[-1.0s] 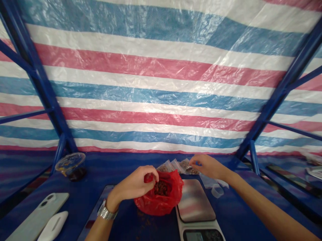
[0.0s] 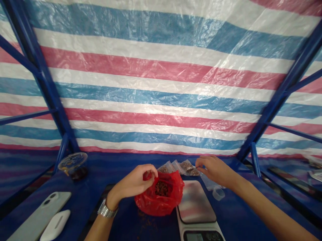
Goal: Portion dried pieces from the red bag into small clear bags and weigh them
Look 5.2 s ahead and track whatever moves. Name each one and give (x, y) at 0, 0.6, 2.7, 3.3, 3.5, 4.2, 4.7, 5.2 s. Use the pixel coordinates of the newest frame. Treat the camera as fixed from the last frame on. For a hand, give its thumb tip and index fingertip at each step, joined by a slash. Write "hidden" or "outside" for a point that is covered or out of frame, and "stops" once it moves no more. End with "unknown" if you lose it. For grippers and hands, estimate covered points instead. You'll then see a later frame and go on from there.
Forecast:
left hand: (157, 180)/(158, 180) (157, 182)/(160, 183) (161, 162)/(166, 167) (167, 168)/(164, 176) (167, 169)/(166, 176) (166, 171)/(162, 177) (167, 169)/(166, 176) (163, 172)/(159, 176)
right hand: (197, 169)/(195, 172) (179, 164)/(183, 169) (144, 158)/(139, 159) (166, 173)/(165, 168) (167, 172)/(166, 167) (168, 173)/(163, 169) (168, 172)/(164, 161) (172, 169)/(167, 162)

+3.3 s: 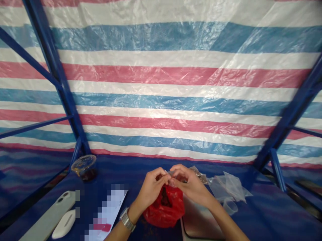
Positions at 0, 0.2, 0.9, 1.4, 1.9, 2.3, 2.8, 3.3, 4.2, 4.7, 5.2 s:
small clear zip bag: (169, 177) (172, 180) (168, 176) (169, 174) (170, 176) (166, 171) (166, 179) (169, 183) (172, 187) (172, 186) (178, 175)
left hand: (171, 174)/(169, 183) (172, 175)/(170, 183) (170, 177)/(166, 183) (171, 175)/(170, 182) (167, 178)/(163, 182) (165, 168)/(164, 170) (173, 186)/(170, 168) (178, 197)/(178, 177) (174, 197)/(180, 178) (175, 197)/(179, 175) (173, 193)/(173, 167)
right hand: (170, 179)/(170, 174) (171, 178)/(170, 172) (173, 179)/(167, 174) (172, 178)/(169, 166) (176, 175)/(172, 167) (167, 187)/(158, 181) (183, 179)/(172, 170) (184, 176)/(176, 172) (181, 176)/(173, 180) (181, 177)/(173, 179) (189, 167)/(185, 167)

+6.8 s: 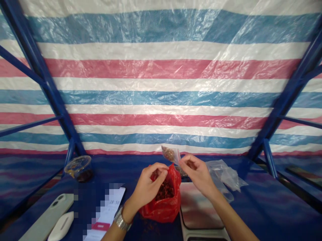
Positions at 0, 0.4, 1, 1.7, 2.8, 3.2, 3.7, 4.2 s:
small clear zip bag: (171, 155) (164, 165) (166, 163) (165, 170) (170, 179) (169, 178) (170, 175) (208, 163)
left hand: (167, 170)/(169, 171) (167, 169)/(166, 176) (158, 159)/(163, 170) (170, 179)/(166, 160) (172, 192)/(172, 168) (171, 187)/(171, 164) (173, 188)/(172, 164) (164, 169)/(168, 170)
right hand: (179, 162)/(181, 167) (170, 173)/(172, 180) (172, 172)/(171, 176) (176, 167)/(172, 165) (179, 166)/(175, 169) (180, 167)/(175, 168) (177, 170)/(174, 172) (215, 156)/(213, 152)

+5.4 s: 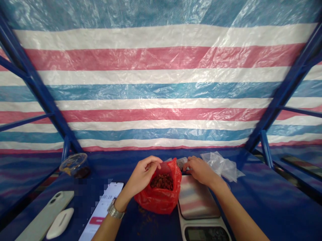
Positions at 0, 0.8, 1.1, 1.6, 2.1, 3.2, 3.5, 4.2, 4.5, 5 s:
small clear zip bag: (195, 164) (195, 164) (190, 164) (186, 164) (182, 164) (162, 160) (163, 161) (157, 160) (155, 163) (158, 170)
left hand: (159, 162)/(162, 165) (157, 162)/(162, 164) (158, 162)/(162, 165) (158, 161)/(162, 164) (158, 162)/(162, 164) (166, 167)/(166, 171) (163, 165)/(162, 172) (157, 158)/(154, 156) (160, 167)/(152, 152) (165, 183)/(165, 161)
right hand: (190, 171)/(184, 172) (171, 171)/(163, 169) (174, 167)/(166, 167) (186, 158)/(182, 156) (187, 165)/(182, 161) (170, 168)/(166, 168) (171, 164)/(169, 161) (165, 175)/(162, 163) (173, 173)/(164, 160) (169, 168)/(165, 161)

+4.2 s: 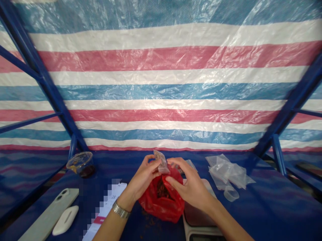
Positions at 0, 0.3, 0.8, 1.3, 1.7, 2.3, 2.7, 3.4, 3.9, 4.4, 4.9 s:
red plastic bag of dried pieces: (163, 197) (163, 196) (163, 197) (164, 195) (164, 197) (163, 196) (164, 195) (165, 193) stops
small clear zip bag: (162, 162) (159, 165) (162, 171) (167, 174) (169, 176) (172, 174) (170, 171) (199, 157) stops
left hand: (162, 159)/(158, 158) (165, 169)/(157, 153) (170, 185)/(170, 162) (176, 184)/(173, 168) (179, 186)/(176, 169) (170, 191)/(177, 172) (174, 185)/(176, 169) (165, 168)/(166, 155) (161, 163)/(166, 161) (160, 163)/(165, 163) (161, 163)/(166, 165)
right hand: (169, 178)/(166, 165) (178, 176)/(168, 162) (174, 171)/(170, 163) (181, 164)/(176, 163) (176, 181)/(167, 175) (180, 170)/(174, 174) (180, 170)/(175, 172) (206, 152)/(205, 153) (193, 161)/(192, 159) (194, 167)/(195, 169) (196, 166)/(194, 169)

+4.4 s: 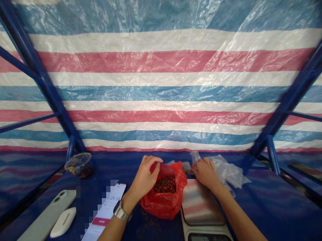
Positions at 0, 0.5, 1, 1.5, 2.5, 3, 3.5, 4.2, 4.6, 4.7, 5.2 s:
small clear zip bag: (186, 167) (186, 167) (196, 155) (170, 164) (167, 165) (165, 166) (165, 162) (158, 160) (161, 166) (162, 168) (168, 176)
left hand: (159, 163)/(164, 163) (160, 163)/(165, 165) (161, 163)/(165, 166) (172, 170)/(175, 176) (170, 168)/(171, 177) (169, 171)/(166, 181) (170, 168)/(170, 177) (159, 157)/(160, 158) (166, 171)/(161, 153) (169, 177)/(164, 155) (177, 186)/(177, 168)
right hand: (192, 167)/(193, 169) (194, 166)/(192, 169) (193, 152)/(194, 151) (175, 167)/(177, 162) (171, 169)/(170, 161) (171, 173)/(172, 173) (176, 167)/(173, 167) (169, 185)/(163, 177) (182, 171)/(175, 162) (183, 169)/(176, 160) (178, 175)/(167, 168)

